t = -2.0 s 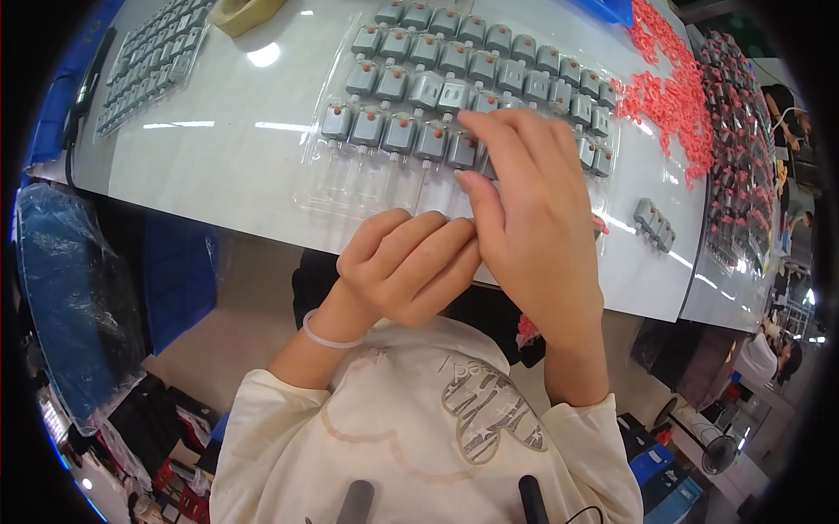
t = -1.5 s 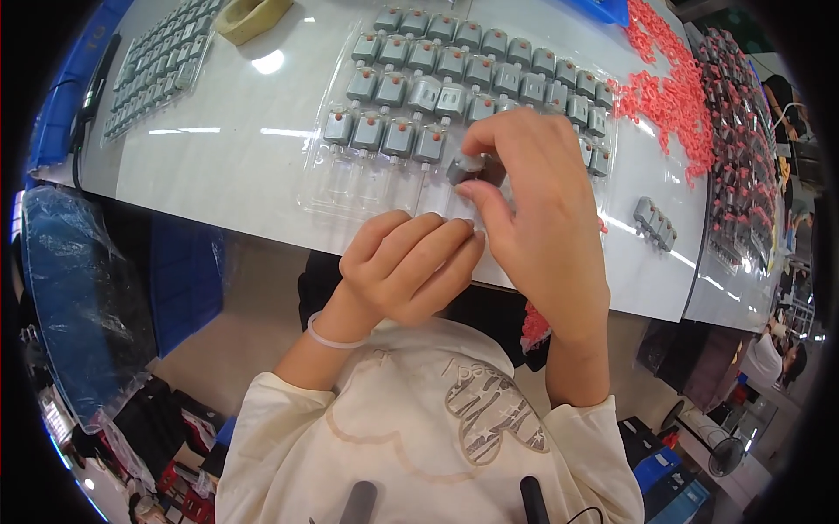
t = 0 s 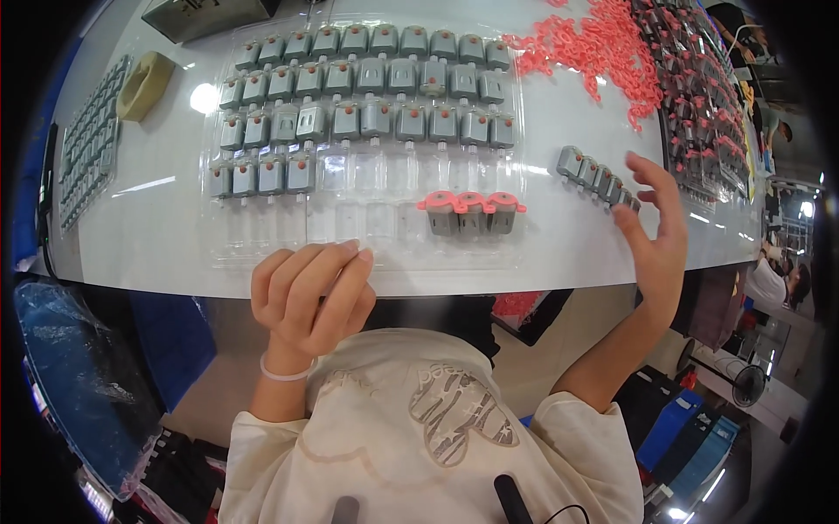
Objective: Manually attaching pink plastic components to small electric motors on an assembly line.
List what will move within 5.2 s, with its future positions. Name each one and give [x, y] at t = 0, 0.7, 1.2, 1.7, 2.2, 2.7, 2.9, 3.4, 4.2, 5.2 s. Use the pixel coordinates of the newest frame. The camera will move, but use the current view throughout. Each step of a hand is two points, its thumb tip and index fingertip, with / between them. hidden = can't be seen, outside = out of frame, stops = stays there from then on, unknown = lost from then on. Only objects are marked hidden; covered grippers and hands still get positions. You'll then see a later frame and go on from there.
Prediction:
pair of grey motors: [286, 174] [270, 180] [280, 189] [288, 226] [289, 230] [647, 230] [644, 221] stops
pair of grey motors: [232, 179] [232, 179] [232, 179] [232, 179] [232, 179] [232, 179] [232, 179] [232, 179] hidden [458, 163]
left hand: [338, 265]/[366, 254] [354, 267]/[356, 264] [359, 268]/[357, 271] [365, 263]/[366, 268] [353, 271]/[362, 273] [343, 270]/[364, 260] [342, 269]/[366, 259] [337, 274]/[358, 262] [365, 294]/[357, 261] [339, 270]/[346, 260]
right hand: [627, 203]/[638, 166] [311, 201]/[273, 161] [297, 204]/[275, 173] [308, 229]/[276, 211] [328, 235]/[293, 218] [651, 237]/[659, 214] [646, 227]/[648, 203] [644, 227]/[648, 198] [245, 225]/[236, 212] [440, 198]/[427, 132]

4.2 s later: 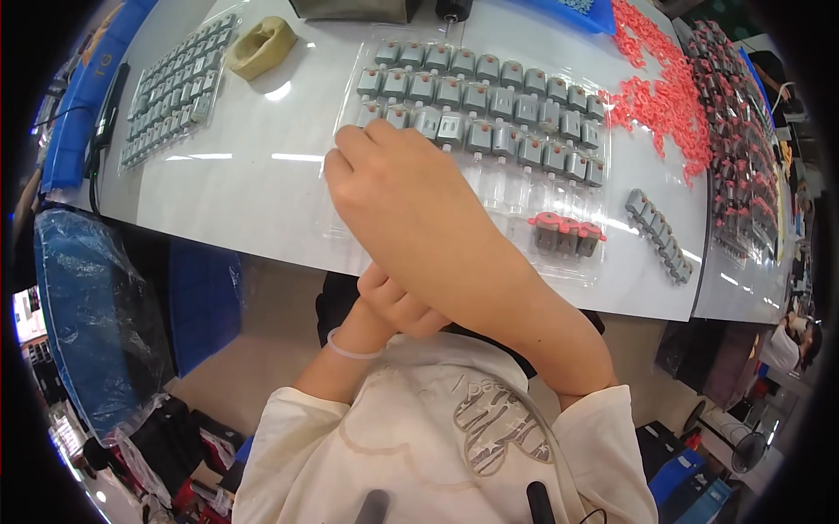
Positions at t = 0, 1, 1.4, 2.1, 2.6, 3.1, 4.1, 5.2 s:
pair of grey motors: hidden [594, 189] [696, 294] [698, 284] hidden hidden [709, 259] [709, 259]
pair of grey motors: [585, 169] [585, 169] [585, 169] hidden hidden hidden [591, 177] [598, 194]
left hand: [463, 288]/[467, 256] [441, 263]/[454, 254] [452, 269]/[472, 262] [423, 253]/[436, 243] [420, 248]/[432, 237] [431, 260]/[443, 250] [446, 267]/[471, 265] [448, 263]/[466, 262]
right hand: [370, 201]/[365, 187] [562, 214]/[575, 163] [697, 299]/[707, 278] [677, 266]/[690, 255] [654, 260]/[679, 256] [651, 263]/[678, 263] [585, 196]/[586, 168] [596, 212]/[596, 190]

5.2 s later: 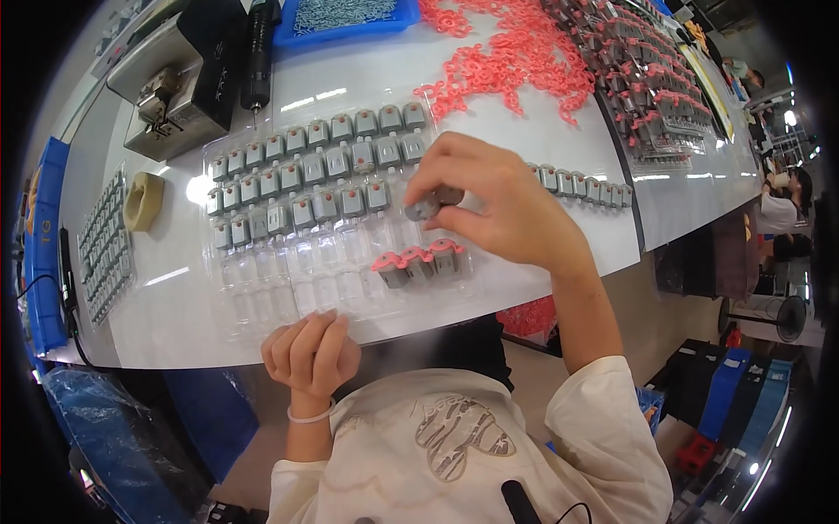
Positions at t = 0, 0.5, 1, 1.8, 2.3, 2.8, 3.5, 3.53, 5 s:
pair of grey motors: [433, 202] [644, 212] [630, 196] [623, 192] hidden hidden hidden hidden [630, 199]
right hand: [444, 219]/[423, 201] [647, 219]/[650, 193] [635, 201]/[621, 178] [605, 192]/[615, 161] [571, 207]/[577, 179] [581, 207]/[594, 173] [599, 194]/[605, 170] [602, 193]/[608, 169] [323, 218]/[302, 207]

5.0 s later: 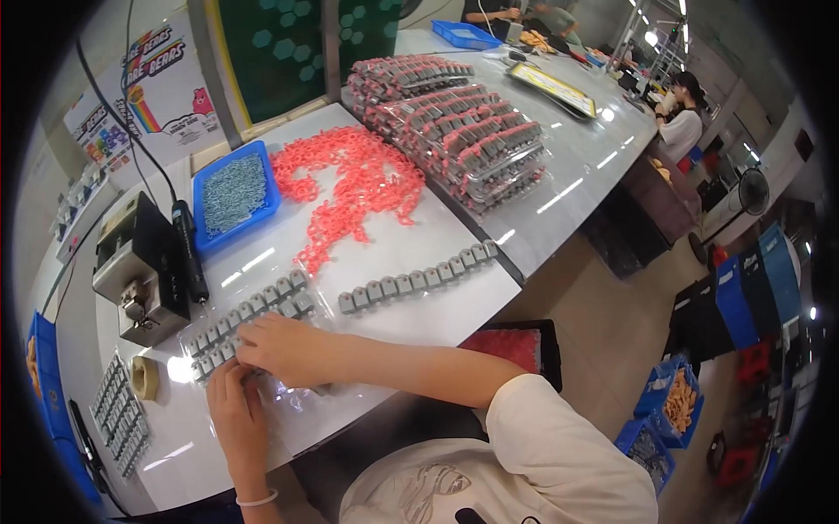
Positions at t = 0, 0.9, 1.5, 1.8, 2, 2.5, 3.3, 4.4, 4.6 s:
bunch of three grey motors: hidden [282, 317] [389, 337] [389, 338] [392, 337] [390, 342] stops
right hand: [273, 365]/[257, 361] [278, 336]/[264, 323] [396, 348]/[372, 337] [405, 355]/[381, 333] [408, 356]/[385, 331] [393, 332]/[386, 324] [411, 360]/[398, 335] [386, 366]/[373, 331] [386, 364]/[375, 333]

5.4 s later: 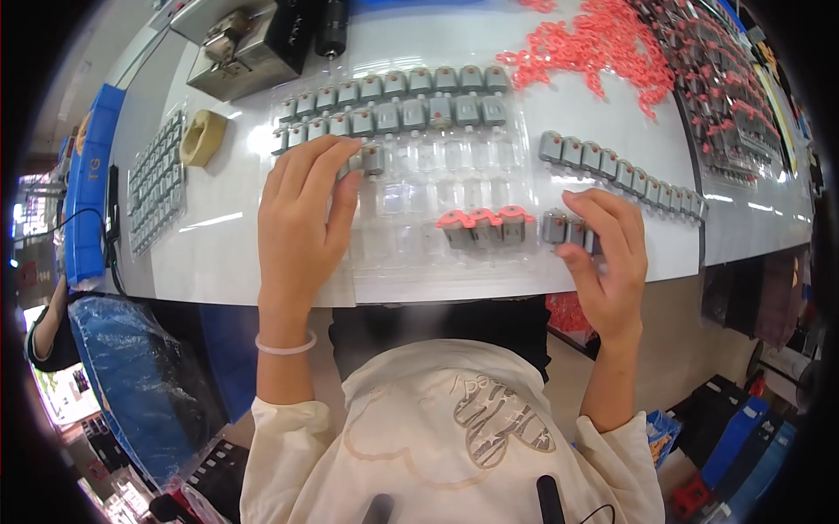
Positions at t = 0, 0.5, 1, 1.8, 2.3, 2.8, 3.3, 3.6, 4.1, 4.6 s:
bunch of three grey motors: [357, 161] [357, 161] [357, 161] hidden hidden hidden hidden hidden [653, 264] [623, 255]
left hand: [350, 177]/[352, 144] [364, 188]/[360, 145] [367, 181]/[363, 145] [393, 169]/[364, 142] [381, 177]/[350, 150] [359, 166]/[347, 162] [348, 143]/[348, 152] [652, 212]/[625, 208] [655, 263]/[651, 231] [580, 271]/[605, 215]
right hand: [555, 246]/[572, 202] [568, 235]/[569, 204] [570, 234]/[571, 209] [565, 237]/[568, 212] [561, 238]/[566, 214] [558, 237]/[563, 213] [560, 239]/[568, 210] [646, 246]/[659, 220] [678, 274]/[692, 253] [610, 275]/[625, 230]

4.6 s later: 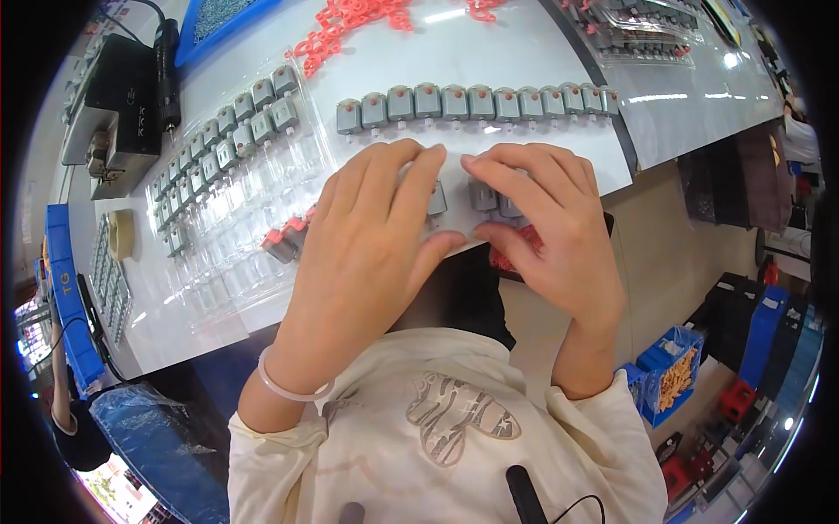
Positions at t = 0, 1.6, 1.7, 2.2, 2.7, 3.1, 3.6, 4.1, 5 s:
bunch of three grey motors: [433, 200] [445, 196] [445, 196] [446, 195] [411, 195] [386, 195] [393, 195] [403, 195] [403, 195]
bunch of three grey motors: [501, 199] [500, 181] [504, 181] [495, 195] [492, 189] [518, 177] [511, 186] [498, 187] [477, 188]
left hand: [446, 238]/[442, 164] [426, 227]/[424, 176] [427, 227]/[425, 176] [429, 229]/[427, 175] [445, 234]/[439, 168] [480, 222]/[487, 167] [474, 227]/[477, 167] [133, 281]/[130, 261] [187, 232]/[176, 234]
right hand: [495, 228]/[482, 170] [503, 204]/[500, 176] [504, 203]/[501, 174] [493, 217]/[478, 178] [522, 214]/[502, 161] [523, 191]/[523, 154] [520, 183]/[518, 150] [444, 245]/[443, 173] [484, 210]/[467, 178]

